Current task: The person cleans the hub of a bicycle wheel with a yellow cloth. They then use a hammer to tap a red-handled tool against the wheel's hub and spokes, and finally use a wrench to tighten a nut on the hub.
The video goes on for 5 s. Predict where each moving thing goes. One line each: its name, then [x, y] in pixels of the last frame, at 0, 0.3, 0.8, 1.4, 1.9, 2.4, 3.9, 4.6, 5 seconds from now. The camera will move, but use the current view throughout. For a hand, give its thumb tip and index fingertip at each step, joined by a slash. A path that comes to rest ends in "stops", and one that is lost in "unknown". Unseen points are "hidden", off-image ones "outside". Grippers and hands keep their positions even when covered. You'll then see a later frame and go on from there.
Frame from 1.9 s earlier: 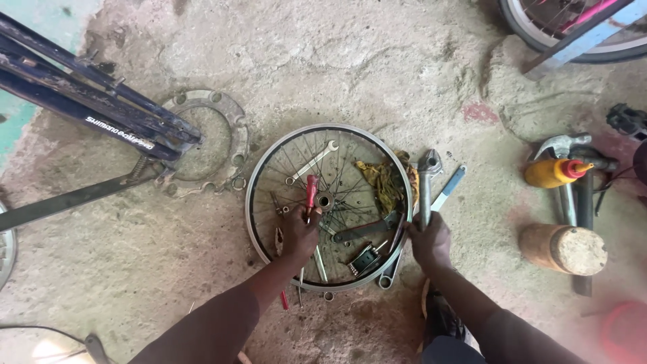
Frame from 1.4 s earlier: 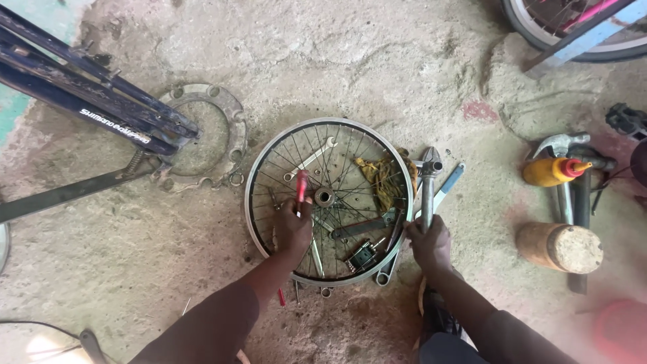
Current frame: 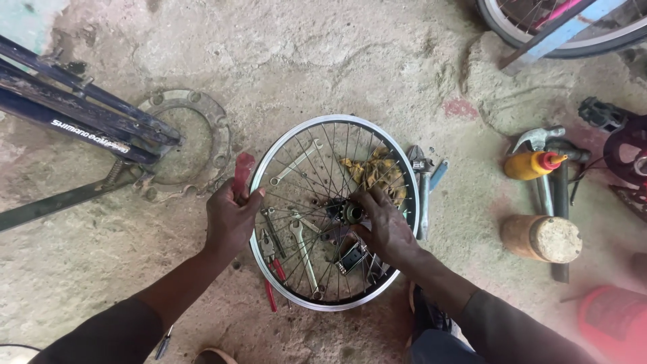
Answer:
bicycle wheel with bare silver rim: [334, 212] [336, 212] [339, 211] [340, 209] [336, 206] [337, 207] [363, 188] [325, 203] [324, 204]
red-handled screwdriver: [241, 185] [245, 183] [249, 183] [249, 162] [309, 149] [247, 172] [308, 137] [241, 165] [241, 163]
left hand: [259, 190]/[247, 202] [262, 187]/[251, 200] [261, 185]/[251, 194] [257, 161]/[254, 170] [301, 135]/[318, 132] [258, 172]/[249, 171] [344, 158]/[326, 154] [250, 165]/[246, 162] [255, 158]/[249, 152]
right hand: [355, 227]/[352, 200] [351, 228]/[353, 200] [350, 225]/[351, 197] [345, 239]/[344, 195] [351, 233]/[346, 207] [350, 235]/[347, 213] [384, 206]/[399, 188] [362, 206]/[356, 197] [439, 228]/[452, 230]

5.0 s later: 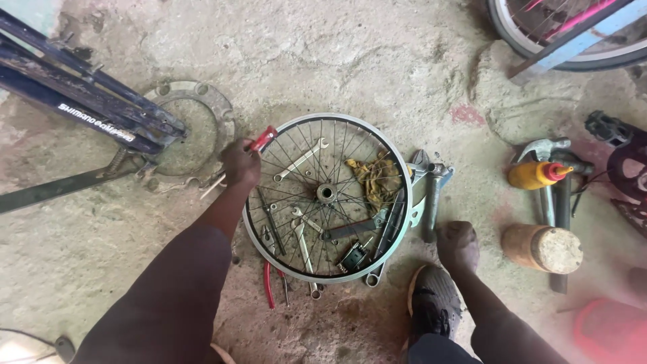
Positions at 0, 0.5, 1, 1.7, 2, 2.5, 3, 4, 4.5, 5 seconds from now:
red-handled screwdriver: [243, 160] [236, 187] [269, 139] [309, 137] [304, 134] [298, 132] [319, 140] [261, 155] [192, 206] [192, 206]
metal pipe-handled hammer tool: [432, 201] [435, 197] [435, 182] [412, 187] [425, 183] [434, 199] [418, 199] [453, 186] [439, 190] [437, 197]
left hand: [257, 155]/[251, 149] [240, 189]/[234, 189] [276, 131]/[281, 142] [302, 113]/[319, 127] [299, 109]/[315, 125] [292, 111]/[308, 125] [323, 126]/[333, 140] [274, 152]/[264, 148] [276, 210]/[288, 180] [320, 206]/[312, 193]
right hand: [437, 229]/[449, 231] [415, 219]/[431, 222] [421, 206]/[422, 220] [399, 210]/[405, 219] [401, 209]/[420, 215] [396, 226]/[411, 233] [395, 228]/[404, 231] [438, 204]/[446, 212] [425, 204]/[441, 194] [387, 212]/[406, 195]

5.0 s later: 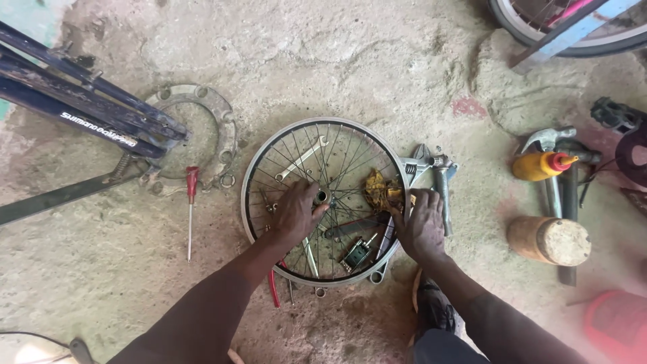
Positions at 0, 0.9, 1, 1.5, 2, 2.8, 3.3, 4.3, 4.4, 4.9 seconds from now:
bicycle wheel with bare silver rim: [326, 202] [327, 202] [327, 202] [305, 196] [261, 198] [267, 195] [272, 190] [280, 207] [279, 208] [281, 214]
left hand: [324, 205]/[315, 192] [282, 189]/[265, 190] [257, 183]/[238, 179] [225, 163]/[223, 166] [192, 172]/[188, 184] [197, 176]/[197, 185] [200, 176]/[201, 182] [192, 178]/[196, 179] [192, 178]/[196, 179] [173, 252]/[169, 254]
right hand: [392, 210]/[411, 193] [395, 219]/[410, 206] [395, 219]/[410, 204] [395, 213]/[400, 203] [351, 226]/[348, 211] [306, 238]/[302, 197] [316, 227]/[304, 203] [352, 237]/[354, 230] [354, 239]/[358, 230] [355, 249]/[353, 231]

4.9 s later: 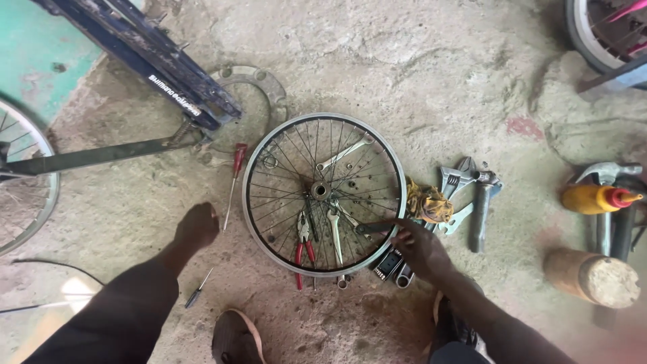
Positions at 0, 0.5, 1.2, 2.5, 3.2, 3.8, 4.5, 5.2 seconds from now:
red-handled screwdriver: [234, 182] [193, 192] [298, 226] [324, 213] [342, 195] [324, 205] [320, 189] [302, 199]
left hand: [218, 217]/[214, 218] [226, 215]/[221, 214] [298, 214]/[289, 215] [254, 181]/[251, 185] [253, 180]/[252, 189] [253, 181]/[252, 188] stops
right hand: [391, 242]/[391, 224] [409, 268]/[400, 256] [335, 247]/[333, 215] [356, 236]/[356, 234] [379, 219]/[370, 212] [355, 229]/[358, 221] [356, 193]/[364, 195] [339, 232]/[345, 223]

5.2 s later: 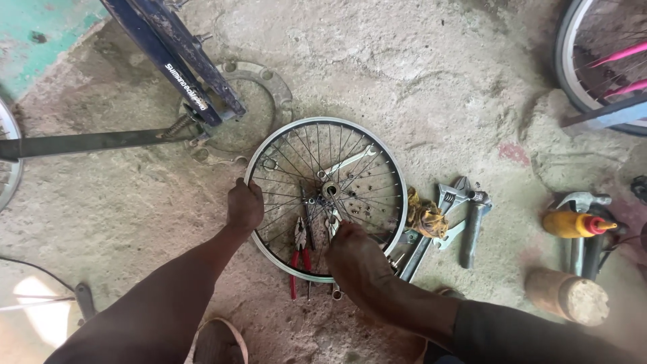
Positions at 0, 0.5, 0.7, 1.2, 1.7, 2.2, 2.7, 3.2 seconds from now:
bicycle wheel with bare silver rim: [326, 199] [326, 203] [325, 204] [326, 203] [325, 196] [326, 202] [326, 199] [326, 166]
red-handled screwdriver: [339, 215] [339, 194] [341, 224] [345, 194] [362, 206] [365, 212] [356, 214] [366, 189]
left hand: [253, 184]/[250, 190] [251, 185]/[249, 192] [252, 185]/[249, 190] [252, 185]/[249, 191] [250, 191]/[247, 196] [252, 187]/[250, 194] [254, 183]/[249, 192] [255, 163]/[249, 167]
right hand: [349, 247]/[355, 237] [353, 194]/[360, 205] [353, 246]/[359, 240] [356, 186]/[364, 197] [381, 222]/[384, 226] [384, 235]/[379, 229] [374, 245]/[376, 226] [379, 206]/[384, 210]

